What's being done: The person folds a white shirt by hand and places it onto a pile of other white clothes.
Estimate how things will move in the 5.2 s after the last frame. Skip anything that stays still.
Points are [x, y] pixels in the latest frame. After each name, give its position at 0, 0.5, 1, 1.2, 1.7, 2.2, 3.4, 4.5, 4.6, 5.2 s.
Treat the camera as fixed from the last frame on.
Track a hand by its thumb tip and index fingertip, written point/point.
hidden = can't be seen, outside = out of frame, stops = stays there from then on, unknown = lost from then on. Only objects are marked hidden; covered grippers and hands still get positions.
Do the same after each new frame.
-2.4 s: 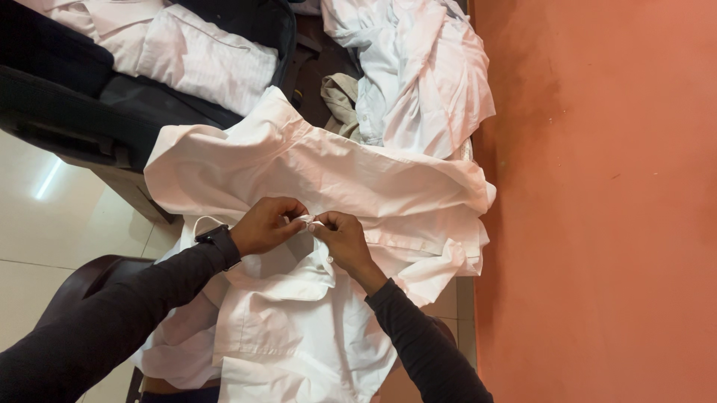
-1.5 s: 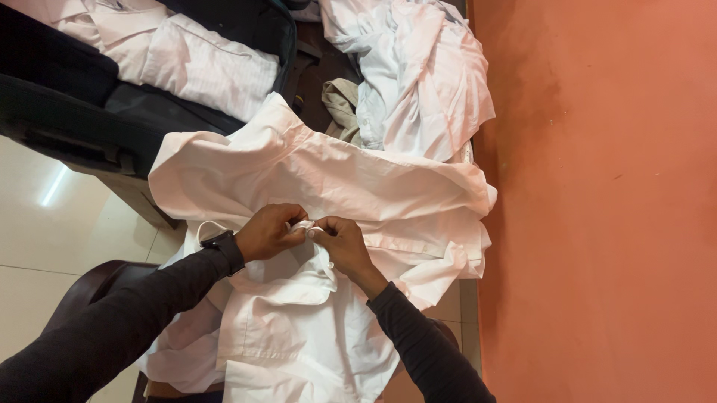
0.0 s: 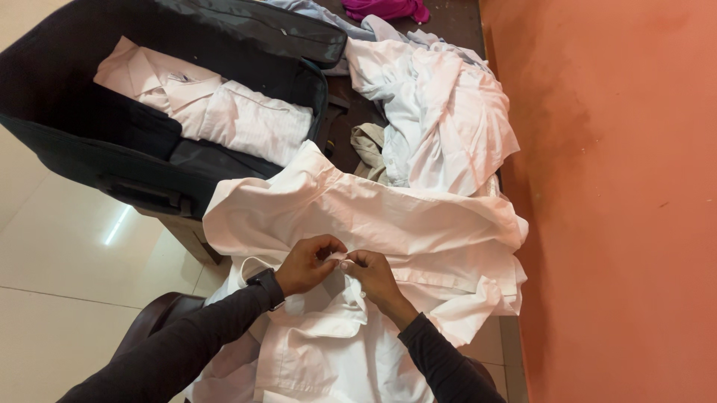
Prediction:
white button-up shirt: [345, 287] [343, 288] [343, 277] [342, 277] [342, 276] [342, 272] stops
left hand: [337, 262]/[343, 252] [337, 250]/[342, 240] [347, 228]/[353, 221] [347, 230]/[351, 223] [345, 238]/[344, 229] [342, 238]/[347, 232] [341, 239]/[342, 230] [342, 229]/[343, 224] [341, 223]/[341, 217] [339, 215]/[327, 212]
right hand: [342, 263]/[341, 268] [346, 250]/[347, 251] [360, 232]/[361, 226] [359, 231]/[362, 225] [353, 236]/[354, 233] [353, 236]/[352, 230] [351, 233]/[349, 228] [354, 230]/[352, 229] [357, 230]/[355, 230] [364, 241]/[378, 230]

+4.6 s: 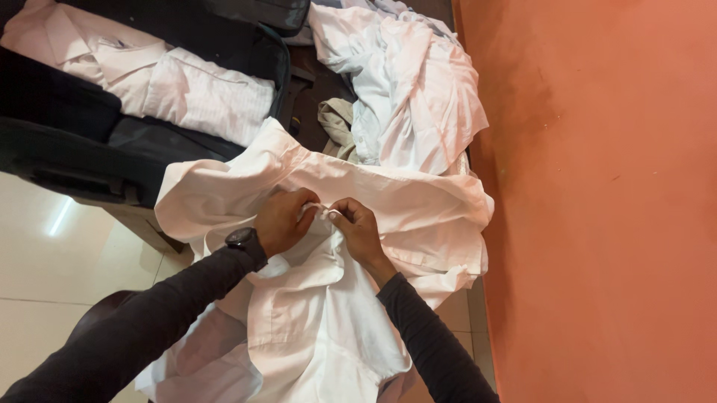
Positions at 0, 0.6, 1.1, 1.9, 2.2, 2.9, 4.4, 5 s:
left hand: [314, 208]/[314, 202] [311, 200]/[299, 196] [278, 220]/[277, 215] [317, 227]/[321, 217] [316, 216]/[317, 214] [315, 222]/[311, 223] [318, 219]/[312, 221] [315, 227]/[301, 226]
right hand: [331, 215]/[329, 214] [339, 226]/[353, 214] [386, 202]/[388, 194] [334, 226]/[336, 211] [351, 222]/[348, 209] [386, 210]/[392, 204] [324, 226]/[325, 218] [322, 231]/[321, 222]

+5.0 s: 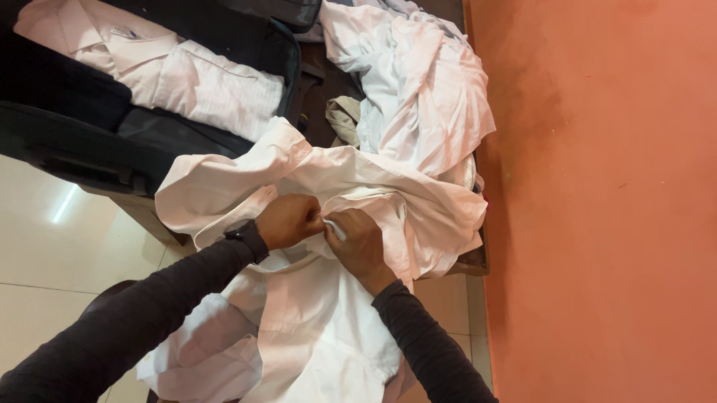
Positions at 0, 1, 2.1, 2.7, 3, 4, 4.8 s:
left hand: [322, 223]/[307, 222] [323, 210]/[325, 209] [324, 213]/[321, 218] [326, 216]/[321, 218] [327, 216]/[320, 219] [308, 191]/[310, 185] [325, 220]/[325, 216]
right hand: [328, 227]/[328, 218] [329, 218]/[331, 211] [326, 221]/[330, 215] [327, 221]/[330, 214] [328, 223]/[330, 214] [345, 214]/[358, 201] [343, 218]/[350, 209]

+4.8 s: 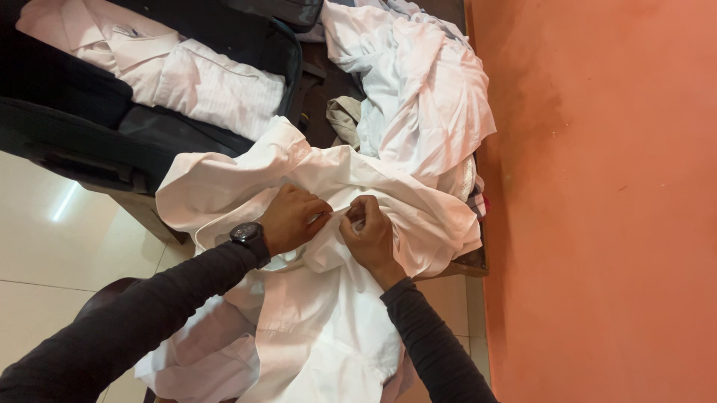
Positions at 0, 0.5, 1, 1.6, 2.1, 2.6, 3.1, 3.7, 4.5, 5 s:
left hand: [326, 220]/[326, 216] [328, 216]/[322, 213] [329, 211]/[325, 212] [331, 212]/[325, 212] [331, 212]/[320, 213] [330, 211]/[321, 210] [328, 213]/[323, 213] [332, 213]/[326, 210] [331, 206]/[327, 210] [329, 199]/[324, 206]
right hand: [343, 218]/[351, 210] [328, 228]/[336, 214] [335, 219]/[338, 212] [337, 218]/[337, 215] [336, 218]/[337, 215] [335, 218]/[335, 216] [335, 220]/[334, 216] [330, 219]/[336, 210] [332, 216]/[336, 212] [337, 213]/[340, 210]

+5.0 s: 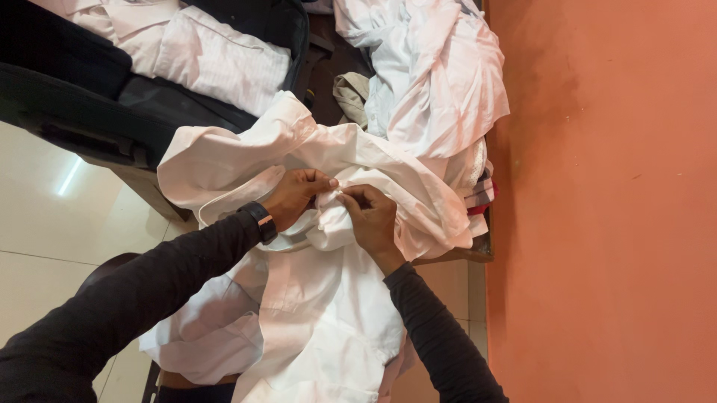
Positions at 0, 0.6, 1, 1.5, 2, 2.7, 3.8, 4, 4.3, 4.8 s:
left hand: [333, 182]/[328, 189] [321, 159]/[317, 170] [325, 190]/[325, 167] [339, 207]/[337, 206] [337, 193]/[329, 195] [334, 190]/[331, 194] [332, 171]/[331, 177] [333, 173]/[333, 179] [334, 177]/[334, 185] [331, 191]/[324, 190]
right hand: [341, 197]/[344, 193] [347, 194]/[356, 201] [346, 200]/[352, 200] [344, 206]/[347, 202] [332, 207]/[346, 202] [339, 203]/[346, 201] [390, 176]/[408, 157] [371, 178]/[388, 164] [336, 198]/[351, 189] [341, 200]/[343, 192]

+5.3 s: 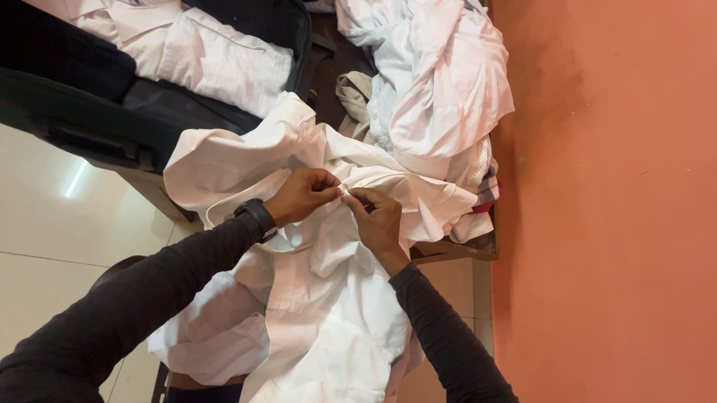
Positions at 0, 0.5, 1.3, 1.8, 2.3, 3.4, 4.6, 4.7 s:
left hand: [339, 191]/[339, 194] [336, 193]/[335, 200] [308, 158]/[306, 172] [329, 165]/[315, 173] [342, 198]/[342, 191] [331, 195]/[324, 193] [324, 174]/[321, 163] [326, 175]/[323, 164]
right hand: [346, 198]/[350, 191] [344, 201]/[347, 194] [354, 195]/[358, 195] [374, 187]/[377, 182] [353, 198]/[356, 195] [342, 210]/[345, 199] [369, 199]/[385, 165] [365, 196]/[392, 162]

